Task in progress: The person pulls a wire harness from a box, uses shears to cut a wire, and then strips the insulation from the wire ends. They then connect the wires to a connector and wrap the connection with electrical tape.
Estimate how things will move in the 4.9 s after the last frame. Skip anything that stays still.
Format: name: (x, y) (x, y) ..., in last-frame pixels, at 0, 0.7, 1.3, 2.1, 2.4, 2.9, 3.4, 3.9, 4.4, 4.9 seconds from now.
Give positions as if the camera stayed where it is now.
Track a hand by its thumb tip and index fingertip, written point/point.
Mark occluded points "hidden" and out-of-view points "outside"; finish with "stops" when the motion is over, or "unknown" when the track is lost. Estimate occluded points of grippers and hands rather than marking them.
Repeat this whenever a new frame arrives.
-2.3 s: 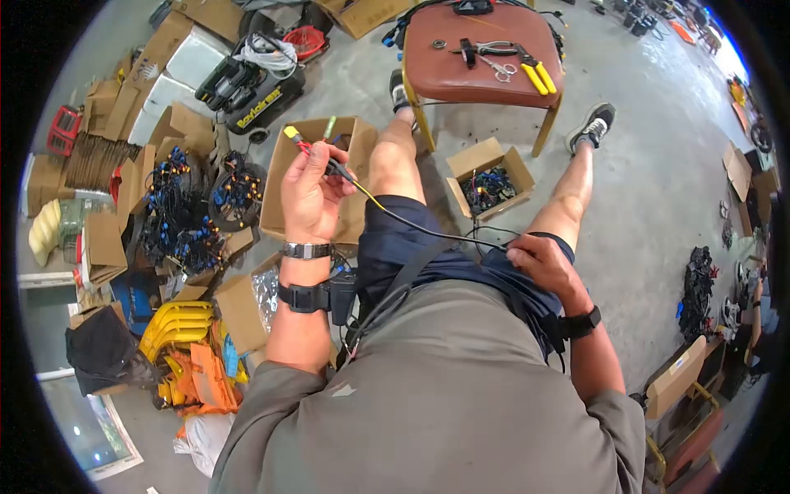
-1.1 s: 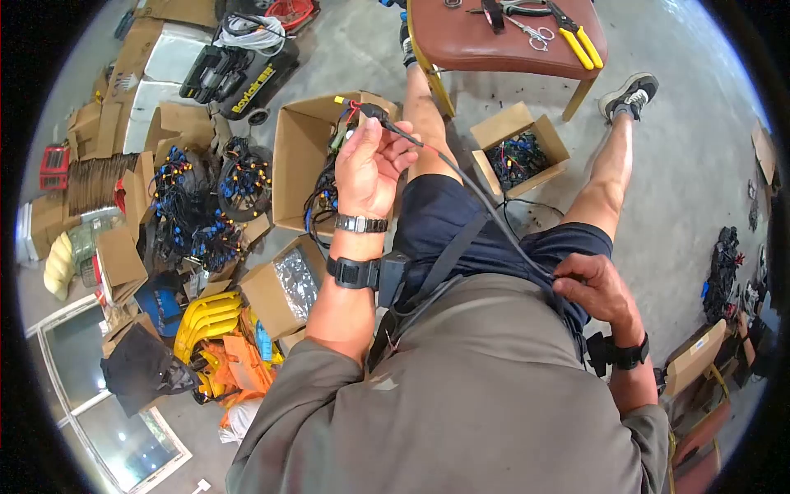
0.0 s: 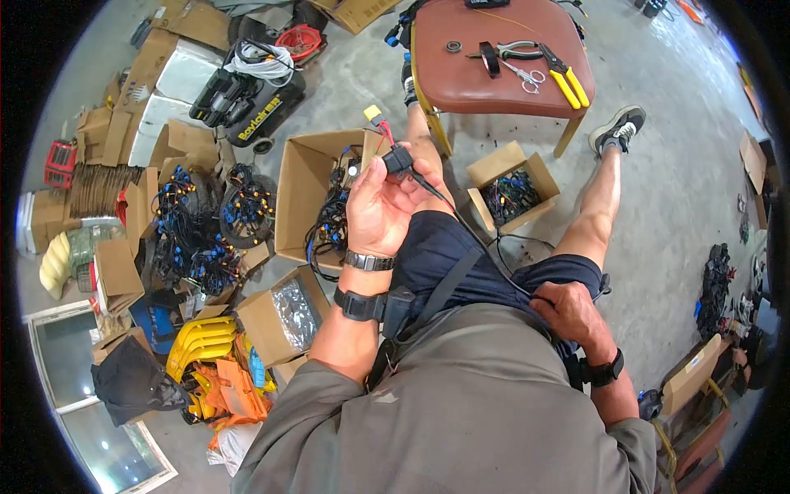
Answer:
black wire harness with yellow connector and fuse holder: (397, 161) (363, 159) (238, 181) (433, 156) (464, 156) (492, 174) (516, 205) (507, 216) (499, 223) (508, 221)
left hand: (366, 160)/(404, 146) (321, 168)/(360, 143) (188, 243)/(237, 139) (410, 145)/(441, 132) (447, 149)/(473, 131) (518, 196)/(489, 152) (525, 231)/(517, 183) (505, 195)/(514, 191) (494, 193)/(507, 204) (508, 192)/(522, 205)
right hand: (538, 304)/(543, 302) (582, 268)/(586, 263) (516, 263)/(522, 255) (518, 270)/(513, 257) (510, 261)/(503, 264) (545, 230)/(541, 209) (528, 226)/(544, 226) (509, 243)/(525, 232) (507, 250)/(521, 239) (511, 237)/(527, 244)

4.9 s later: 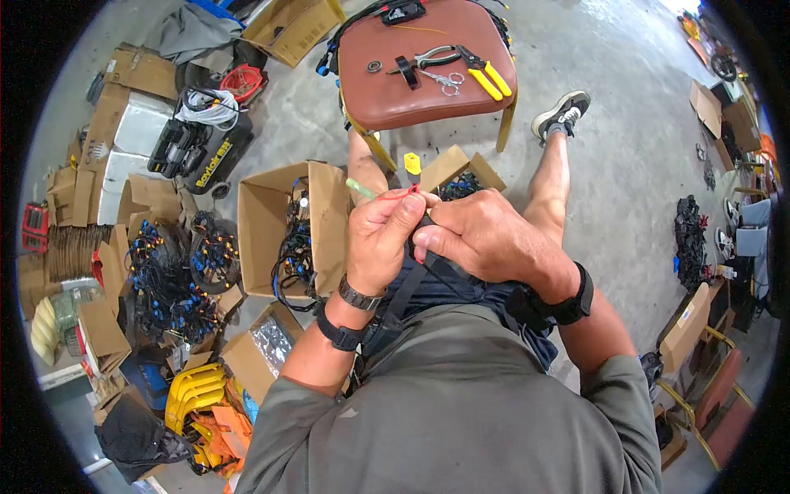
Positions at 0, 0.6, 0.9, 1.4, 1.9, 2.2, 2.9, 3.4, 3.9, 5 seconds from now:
black wire harness with yellow connector and fuse holder: (422, 222) (424, 224) (425, 222) (427, 207) (426, 203) (420, 203) (411, 205) (413, 207) (419, 212) (427, 136)
left hand: (415, 196)/(437, 205) (414, 191)/(430, 206) (417, 191)/(429, 199) (427, 219)/(433, 193) (425, 217)/(425, 190) (421, 215)/(422, 189) (408, 210)/(410, 187) (413, 214)/(410, 180) (422, 227)/(423, 199) (426, 150)/(426, 130)
right hand: (424, 237)/(447, 241) (426, 245)/(445, 239) (433, 237)/(443, 237) (444, 213)/(450, 223) (437, 206)/(451, 214) (436, 209)/(443, 220) (441, 217)/(436, 224) (431, 229)/(428, 206) (441, 222)/(442, 217) (444, 142)/(443, 125)

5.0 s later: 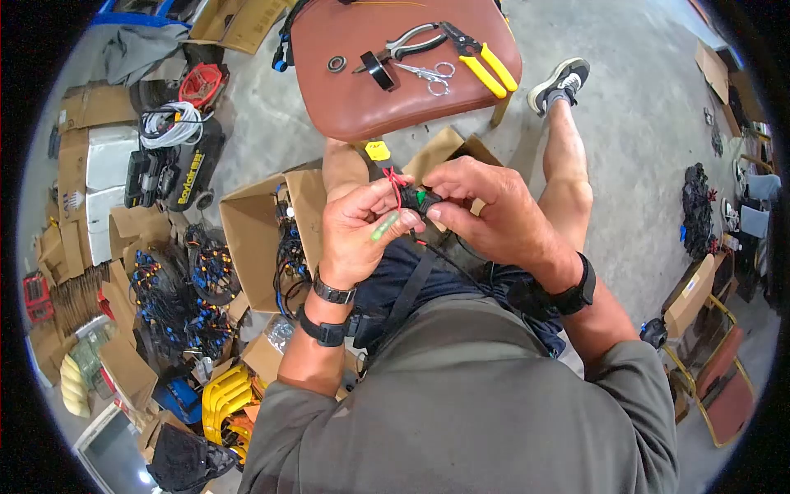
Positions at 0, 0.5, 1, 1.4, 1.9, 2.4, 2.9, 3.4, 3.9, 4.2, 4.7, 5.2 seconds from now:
black wire harness with yellow connector and fuse holder: (415, 199) (410, 239) (411, 274) (416, 273) (350, 238) (340, 243) (263, 244) (256, 246) (233, 271) (236, 273) (220, 286) (187, 321)
left hand: (416, 216)/(412, 181) (413, 255)/(411, 213) (415, 287)/(415, 243) (418, 286)/(419, 248) (344, 259)/(341, 200) (325, 267)/(344, 212) (225, 243)/(244, 203) (223, 248)/(266, 210) (202, 255)/(236, 251) (207, 258)/(236, 242) (196, 262)/(212, 253) (150, 320)/(156, 304)
right hand: (438, 208)/(436, 188) (440, 248)/(438, 234) (440, 283)/(435, 276) (439, 287)/(439, 276) (432, 264)/(417, 247) (427, 280)/(418, 281) (440, 299)/(447, 309) (434, 322)/(441, 318) (434, 312)/(442, 307) (430, 322)/(434, 312) (426, 305)/(433, 294) (423, 294)/(435, 285)

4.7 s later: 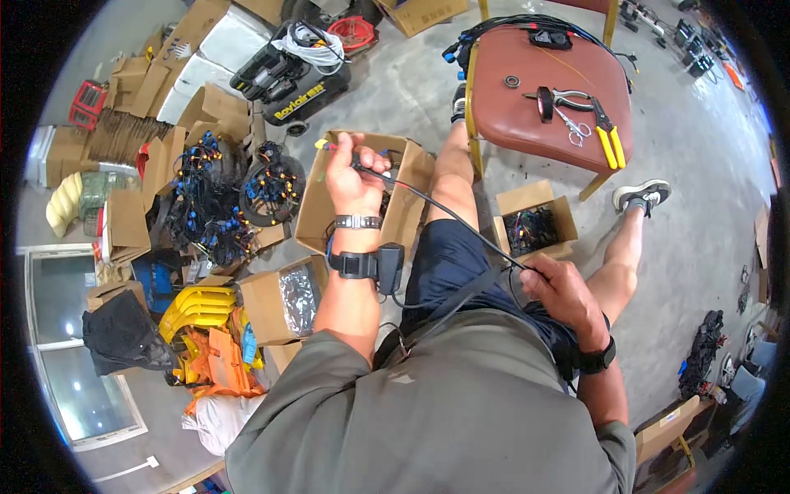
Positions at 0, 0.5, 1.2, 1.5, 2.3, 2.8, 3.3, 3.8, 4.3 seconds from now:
black wire harness with yellow connector and fuse holder: (358, 164) (340, 153) (298, 204) (341, 205) (424, 164) (424, 164) (417, 164) (391, 171) (383, 174)
left hand: (339, 135)/(360, 139) (311, 120)/(344, 109) (260, 158)/(271, 165) (327, 152)/(324, 158) (411, 170)/(399, 160) (400, 174)/(389, 165) (401, 176)/(389, 167) (411, 167)/(392, 162) (380, 189)/(375, 159)
right hand: (522, 277)/(526, 274) (516, 273)/(525, 272) (625, 268)/(632, 272) (647, 309)/(652, 310) (629, 313)/(630, 311) (622, 308)/(625, 301) (622, 308)/(623, 298) stops

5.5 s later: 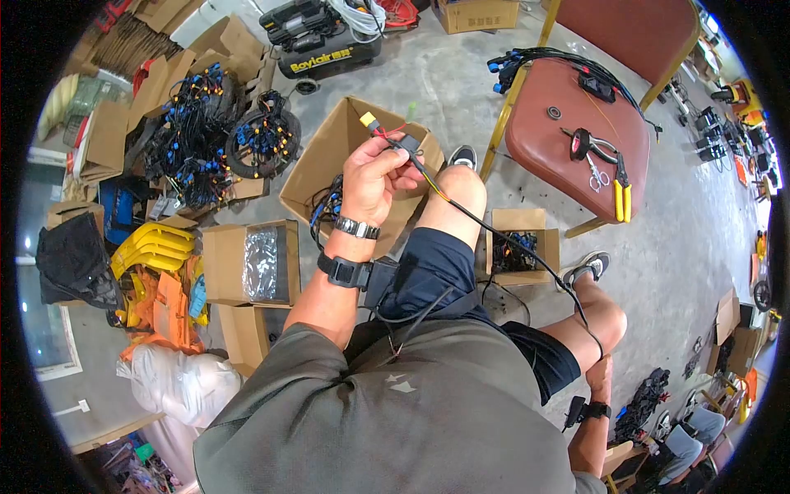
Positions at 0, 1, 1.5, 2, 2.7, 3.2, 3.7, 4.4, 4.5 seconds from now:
black wire harness with yellow connector and fuse holder: (406, 146) (402, 154) (391, 162) (403, 150) (404, 115) (331, 13) (568, 258) (566, 296) (566, 295)
left hand: (399, 153)/(403, 136) (410, 169)/(404, 133) (414, 174)/(404, 140) (411, 156)/(411, 143) (363, 117)/(368, 93) (404, 47)/(427, 6) (565, 267)/(574, 248) (556, 295)/(551, 300) (557, 296)/(552, 298)
right hand: (587, 351)/(592, 348) (587, 352)/(592, 352) (588, 355)/(594, 357) (599, 352)/(601, 352) (615, 328)/(623, 311) (519, 317)/(518, 301) (589, 296)/(593, 279) (591, 305)/(592, 296) (594, 303)/(595, 295)

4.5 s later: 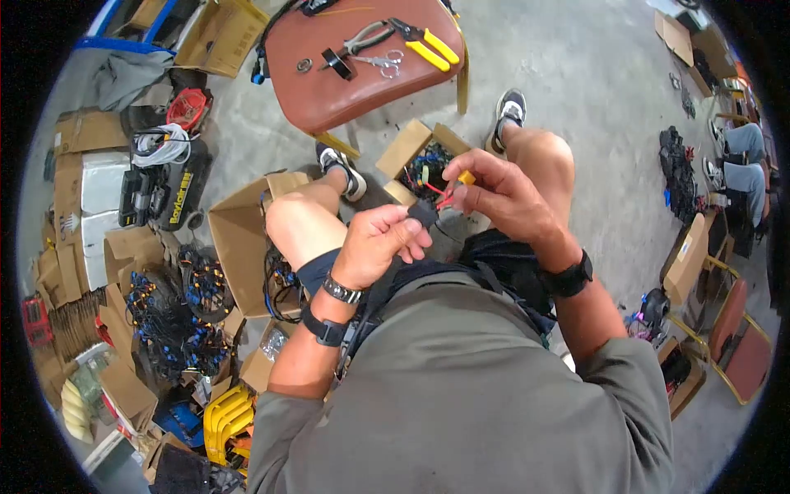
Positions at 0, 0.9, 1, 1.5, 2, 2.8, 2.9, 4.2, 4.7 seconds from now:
black wire harness with yellow connector and fuse holder: (422, 214) (386, 178) (382, 177) (377, 187) (391, 150) (437, 96) (439, 96) (441, 99) (435, 103)
left hand: (417, 222)/(425, 221) (394, 187)/(396, 175) (391, 186)/(392, 170) (383, 196)/(384, 175) (385, 159)/(382, 145) (415, 167)/(418, 159) (416, 168)/(420, 163) (416, 172)/(427, 178) (421, 169)/(430, 173)
right hand: (456, 192)/(449, 183) (435, 119)/(432, 109) (450, 113)/(448, 105) (453, 119)/(455, 116) (408, 147)/(384, 130) (437, 66)/(439, 78) (436, 67)/(441, 80) (431, 71)/(435, 82) (427, 76)/(428, 82)

